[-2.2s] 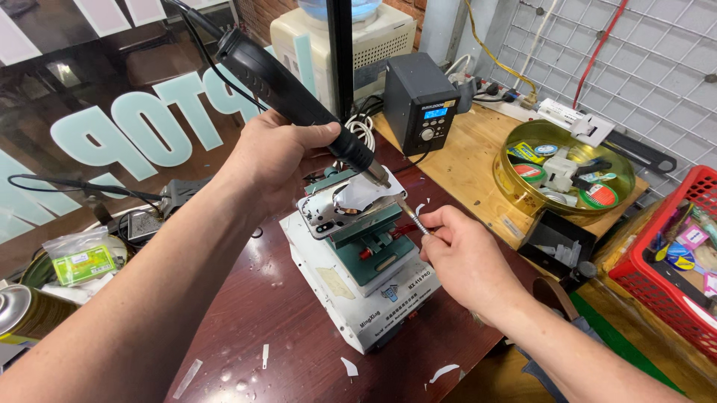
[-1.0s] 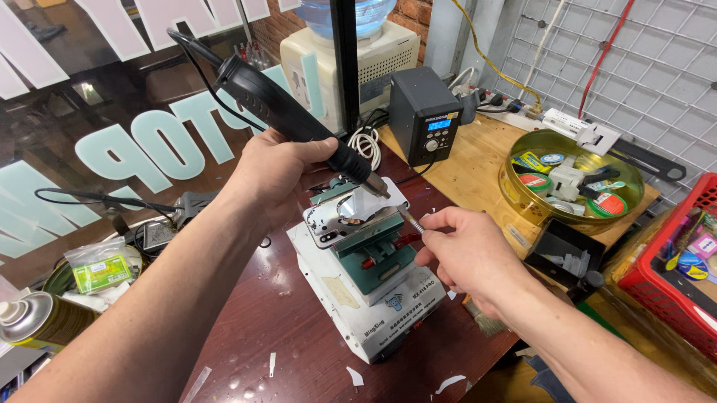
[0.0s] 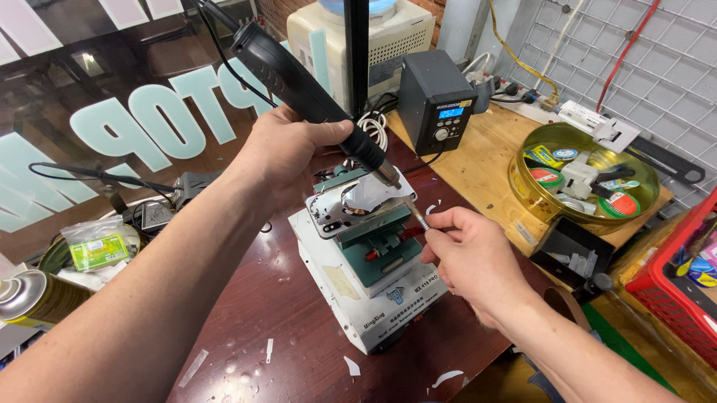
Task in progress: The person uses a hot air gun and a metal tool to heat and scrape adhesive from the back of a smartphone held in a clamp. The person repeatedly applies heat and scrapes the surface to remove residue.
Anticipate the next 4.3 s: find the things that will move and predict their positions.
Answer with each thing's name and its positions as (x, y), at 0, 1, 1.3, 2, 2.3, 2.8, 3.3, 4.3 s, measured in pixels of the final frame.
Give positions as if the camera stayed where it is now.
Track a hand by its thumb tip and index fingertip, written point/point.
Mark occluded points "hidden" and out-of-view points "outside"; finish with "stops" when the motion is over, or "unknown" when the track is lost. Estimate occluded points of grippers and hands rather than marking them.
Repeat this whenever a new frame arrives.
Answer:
black hot air gun: (313, 102) (312, 106) (313, 106) (316, 100) (317, 97) (276, 102) (296, 107) (277, 104)
left hand: (344, 125)/(340, 119) (346, 130)/(343, 123) (346, 130)/(345, 123) (348, 125)/(347, 118) (351, 120)/(347, 115) (313, 122)/(315, 118) (332, 129)/(333, 123) (314, 121)/(317, 117)
right hand: (425, 233)/(422, 230) (427, 234)/(426, 238) (422, 231)/(423, 239) (426, 233)/(427, 237) (425, 235)/(428, 239) (422, 223)/(420, 237) (422, 227)/(420, 241) (414, 235)/(418, 246)

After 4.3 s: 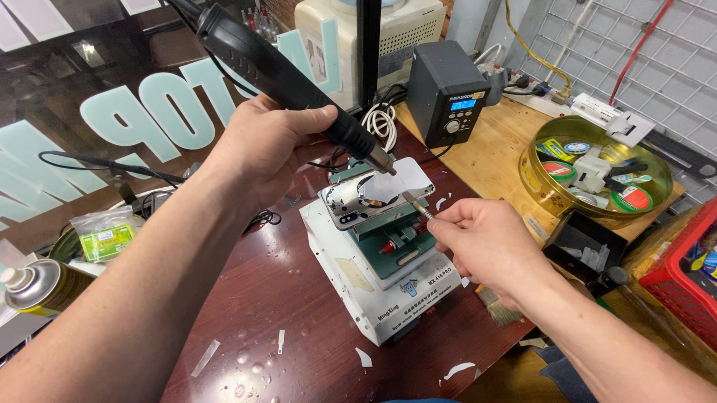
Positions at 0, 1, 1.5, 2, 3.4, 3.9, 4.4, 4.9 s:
black hot air gun: (292, 90) (318, 91) (302, 90) (309, 83) (273, 93) (312, 78) (322, 80) (329, 85)
left hand: (329, 107)/(332, 104) (354, 110)/(356, 105) (338, 111)/(339, 109) (346, 108)/(343, 100) (308, 117)/(310, 112) (344, 106)/(344, 100) (358, 104)/(355, 98) (362, 109)/(359, 106)

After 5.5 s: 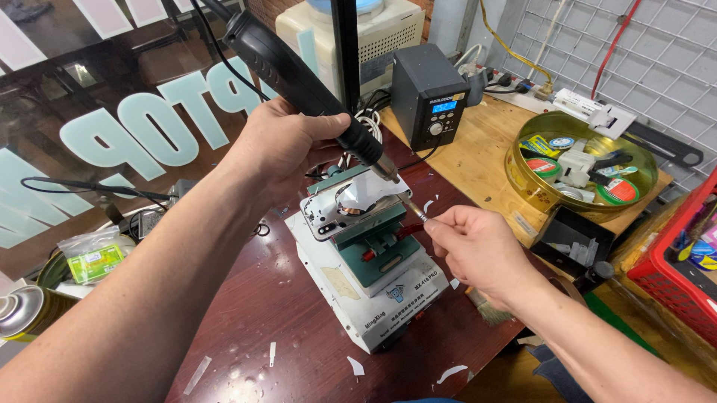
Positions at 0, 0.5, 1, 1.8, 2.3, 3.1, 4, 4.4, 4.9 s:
black hot air gun: (309, 94) (305, 96) (306, 96) (321, 88) (314, 89) (298, 98) (298, 97) (324, 85) (294, 93)
left hand: (343, 119)/(339, 114) (339, 116)/(338, 113) (340, 119)/(336, 115) (356, 115)/(350, 109) (345, 116)/(340, 109) (331, 122)/(329, 117) (330, 123)/(328, 117) (362, 114)/(356, 107) (327, 118)/(323, 111)
right hand: (429, 226)/(431, 236) (424, 232)/(441, 232) (422, 224)/(425, 233) (419, 224)/(422, 234) (424, 221)/(428, 231) (424, 226)/(436, 226) (424, 217)/(430, 229) (426, 217)/(434, 229) (415, 222)/(429, 238)

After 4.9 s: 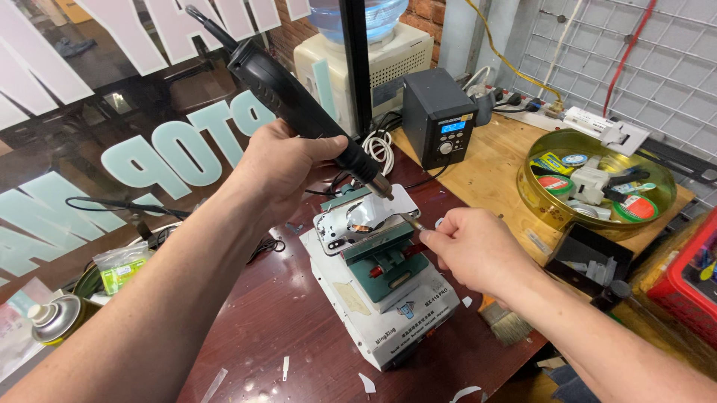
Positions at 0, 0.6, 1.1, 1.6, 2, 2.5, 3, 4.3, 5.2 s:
black hot air gun: (308, 116) (303, 117) (308, 120) (309, 122) (306, 115) (300, 116) (298, 120) (330, 116) (334, 104)
thin metal scraper tool: (420, 228) (414, 232) (419, 229) (417, 228) (417, 227) (414, 228) (441, 230) stops
left hand: (339, 139)/(335, 132) (338, 137)/(336, 131) (341, 142)/(338, 137) (343, 143)/(336, 142) (340, 136)/(337, 131) (334, 136)/(331, 129) (333, 138)/(331, 131) (361, 138)/(356, 131) (366, 130)/(359, 123)
right hand: (425, 237)/(440, 253) (415, 242)/(429, 259) (418, 237)/(438, 249) (421, 231)/(431, 250) (423, 231)/(432, 249) (420, 231)/(429, 249) (452, 238)/(453, 252) stops

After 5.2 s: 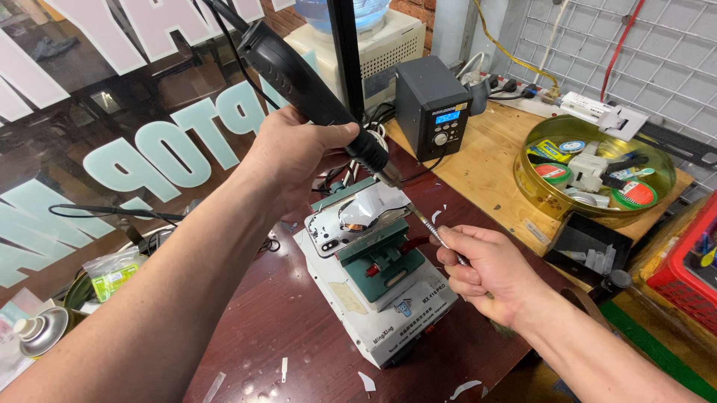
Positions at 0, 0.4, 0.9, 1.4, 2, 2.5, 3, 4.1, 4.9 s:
black hot air gun: (317, 102) (316, 103) (314, 100) (312, 98) (305, 98) (287, 108) (264, 123) (308, 105) (298, 113)
left hand: (352, 128)/(345, 121) (351, 127)/(345, 118) (349, 125)/(345, 115) (347, 122)/(342, 115) (339, 121)/(334, 112) (320, 136)/(318, 125) (301, 147)/(302, 139) (342, 128)/(338, 119) (332, 140)/(329, 130)

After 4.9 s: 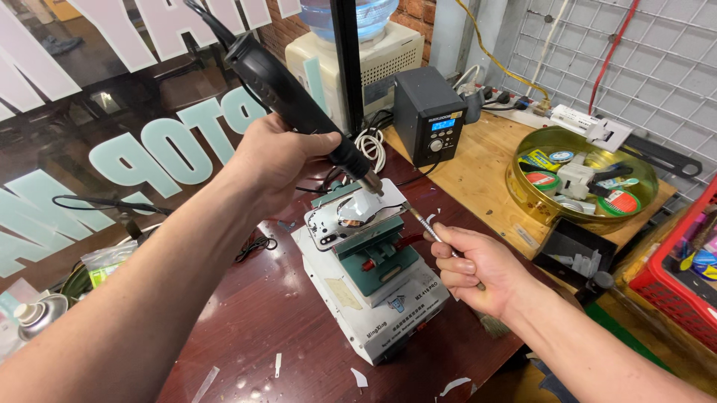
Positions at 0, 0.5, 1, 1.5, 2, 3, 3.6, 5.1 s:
black hot air gun: (301, 110) (269, 125) (315, 100) (311, 103) (291, 109) (303, 107) (303, 105) (271, 123)
thin metal scraper tool: (430, 231) (432, 230) (433, 231) (430, 231) (402, 228) stops
left hand: (333, 136)/(331, 127) (302, 147)/(307, 139) (347, 124)/(340, 114) (345, 126)/(342, 116) (323, 130)/(321, 123) (336, 135)/(333, 125) (335, 135)/(333, 122) (305, 154)/(308, 140)
right hand: (441, 226)/(440, 239) (442, 224)/(439, 236) (442, 226)/(442, 238) (441, 231)/(443, 242) (409, 233)/(412, 244) (400, 234)/(412, 244) (403, 236)/(413, 248) (404, 235)/(412, 251)

